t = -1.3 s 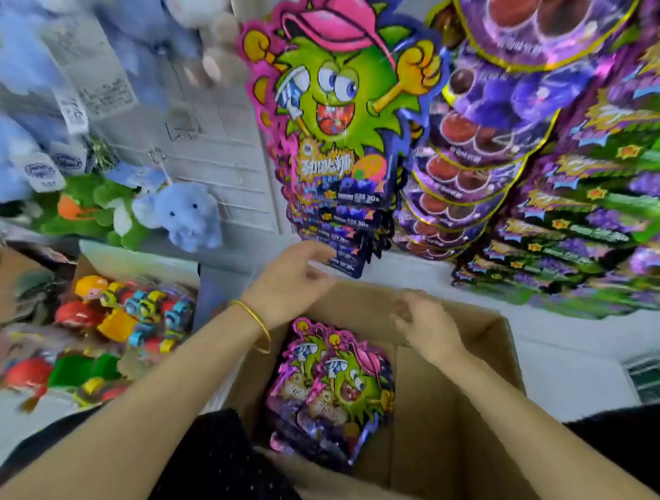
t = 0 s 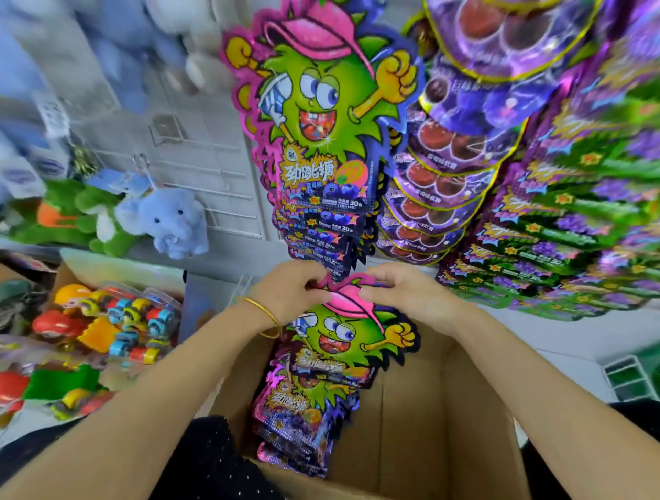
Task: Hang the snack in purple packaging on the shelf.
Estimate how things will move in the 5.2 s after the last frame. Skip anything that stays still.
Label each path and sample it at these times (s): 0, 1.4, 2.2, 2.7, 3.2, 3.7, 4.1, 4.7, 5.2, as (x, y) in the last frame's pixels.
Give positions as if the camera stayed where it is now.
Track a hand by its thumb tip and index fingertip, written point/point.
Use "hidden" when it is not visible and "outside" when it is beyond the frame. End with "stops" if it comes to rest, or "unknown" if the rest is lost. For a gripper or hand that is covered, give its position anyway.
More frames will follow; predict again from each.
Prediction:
purple snack packet with green cartoon: (345, 330) (319, 78) (319, 104) (324, 111) (328, 105) stops
purple snack packet with green cartoon: (306, 397) (306, 397) (306, 397) (306, 397) (306, 397) (306, 397) (306, 397) (306, 397) (296, 376)
left hand: (334, 295)/(317, 293) outside outside outside (266, 172)/(266, 118) (298, 204)/(283, 142) (294, 210)/(286, 149) (281, 271)/(270, 247) (272, 274)/(261, 254)
right hand: (356, 291)/(357, 300) outside outside outside (392, 144)/(378, 125) (365, 212)/(378, 173) (354, 217)/(364, 179) (337, 362)/(342, 345) (336, 381)/(351, 375)

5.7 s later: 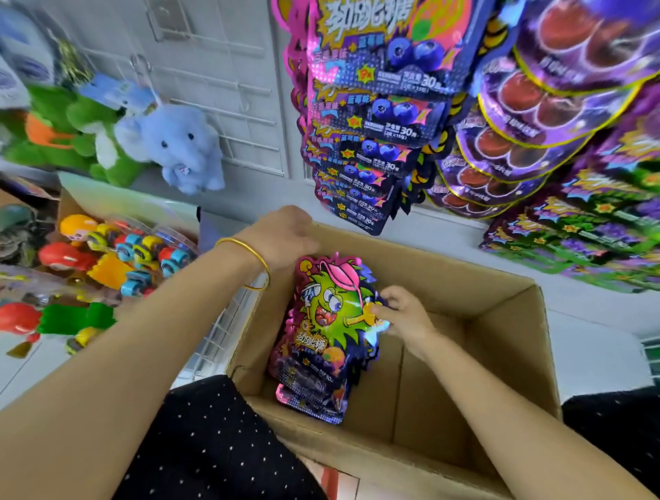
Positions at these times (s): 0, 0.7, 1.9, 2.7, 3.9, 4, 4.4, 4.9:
purple snack packet with green cartoon: (332, 316) (430, 247) outside outside stops
purple snack packet with green cartoon: hidden (334, 331) (334, 331) (334, 331) (351, 311) (366, 293) (410, 197) outside
left hand: (321, 244)/(313, 224) (375, 198)/(382, 189) unknown
right hand: (371, 311)/(378, 302) (414, 178)/(408, 156) unknown

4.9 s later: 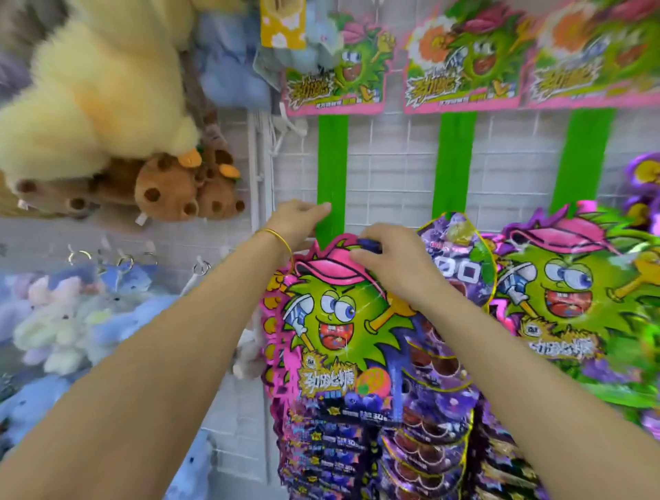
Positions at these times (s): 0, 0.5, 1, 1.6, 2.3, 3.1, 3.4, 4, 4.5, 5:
purple snack packet with green cartoon: (340, 332) (334, 295) (335, 306) (336, 370) stops
purple snack packet with green cartoon: outside outside outside outside outside outside outside (345, 279) (333, 265) (337, 270)
left hand: (331, 203)/(323, 212) (330, 189)/(321, 207) (329, 191)/(324, 217) outside/(303, 493) outside outside (337, 479)/(325, 478) (332, 165)/(328, 177) (339, 162)/(326, 176) (336, 159)/(322, 179)
right hand: (347, 252)/(357, 257) (344, 210)/(349, 207) (342, 232)/(352, 226) (344, 498)/(341, 489) outside outside (366, 467)/(365, 460) (345, 196)/(355, 206) (350, 182)/(356, 188) (349, 186)/(355, 188)

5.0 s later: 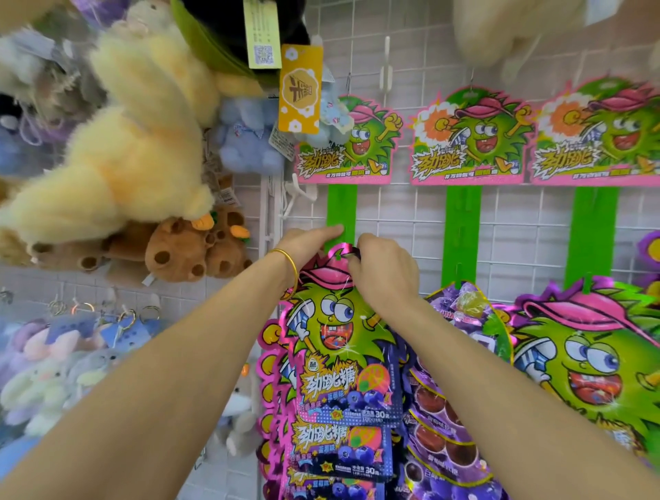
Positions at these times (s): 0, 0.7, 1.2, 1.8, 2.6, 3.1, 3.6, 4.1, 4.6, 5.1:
purple snack packet with green cartoon: (342, 335) (336, 349) (336, 349) (336, 349) hidden hidden hidden hidden hidden hidden
purple snack packet with green cartoon: outside outside outside outside (357, 469) (340, 309) (339, 288) (345, 288) (357, 294) (355, 292)
left hand: (344, 225)/(330, 242) outside outside outside (329, 306)/(330, 297) (328, 205)/(319, 224) (336, 204)/(325, 210) (332, 202)/(328, 210) (332, 204)/(327, 209) (332, 209)/(329, 213)
right hand: (357, 252)/(363, 253) outside outside outside (359, 349)/(363, 351) (350, 229)/(358, 233) (351, 209)/(356, 209) (362, 209)/(358, 202) (356, 209)/(364, 207) (348, 205)/(354, 203)

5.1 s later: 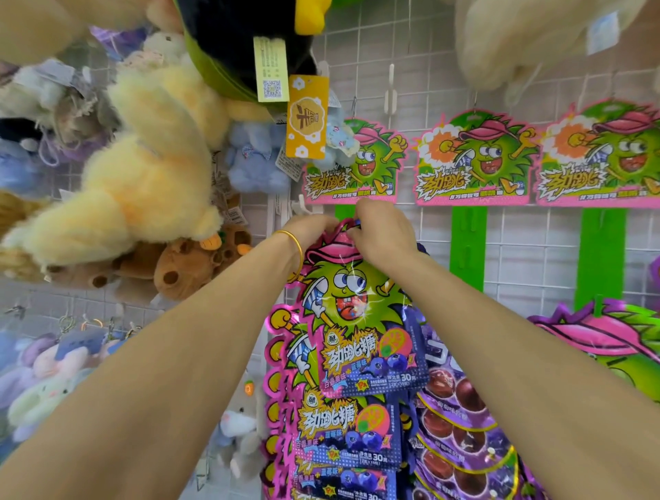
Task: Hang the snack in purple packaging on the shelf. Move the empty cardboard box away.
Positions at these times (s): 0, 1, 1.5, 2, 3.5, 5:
purple snack packet with green cartoon: (361, 312) (359, 343) (374, 344) (356, 316) (345, 322) hidden
left hand: (338, 227)/(335, 231) (346, 223)/(342, 234) (343, 225)/(345, 237) (338, 223)/(344, 233) (377, 356)/(348, 302) outside
right hand: (354, 224)/(360, 222) (361, 255)/(370, 255) (346, 250)/(355, 248) (350, 223)/(358, 224) (410, 304)/(407, 268) outside

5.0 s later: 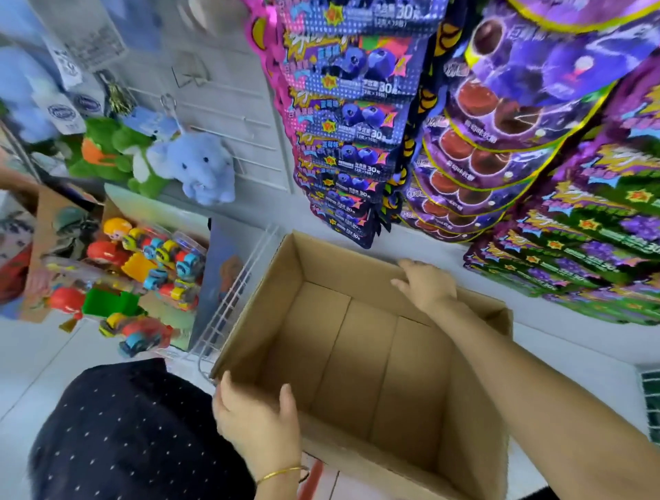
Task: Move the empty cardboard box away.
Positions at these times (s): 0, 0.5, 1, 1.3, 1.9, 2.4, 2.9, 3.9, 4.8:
open brown cardboard box: (366, 366) (363, 361) (285, 394) outside hidden hidden hidden outside outside
left hand: (288, 391)/(231, 377) (297, 447)/(231, 440) outside unknown
right hand: (394, 276)/(401, 259) (398, 278)/(414, 272) (350, 207)/(387, 184) (35, 160)/(93, 115) unknown

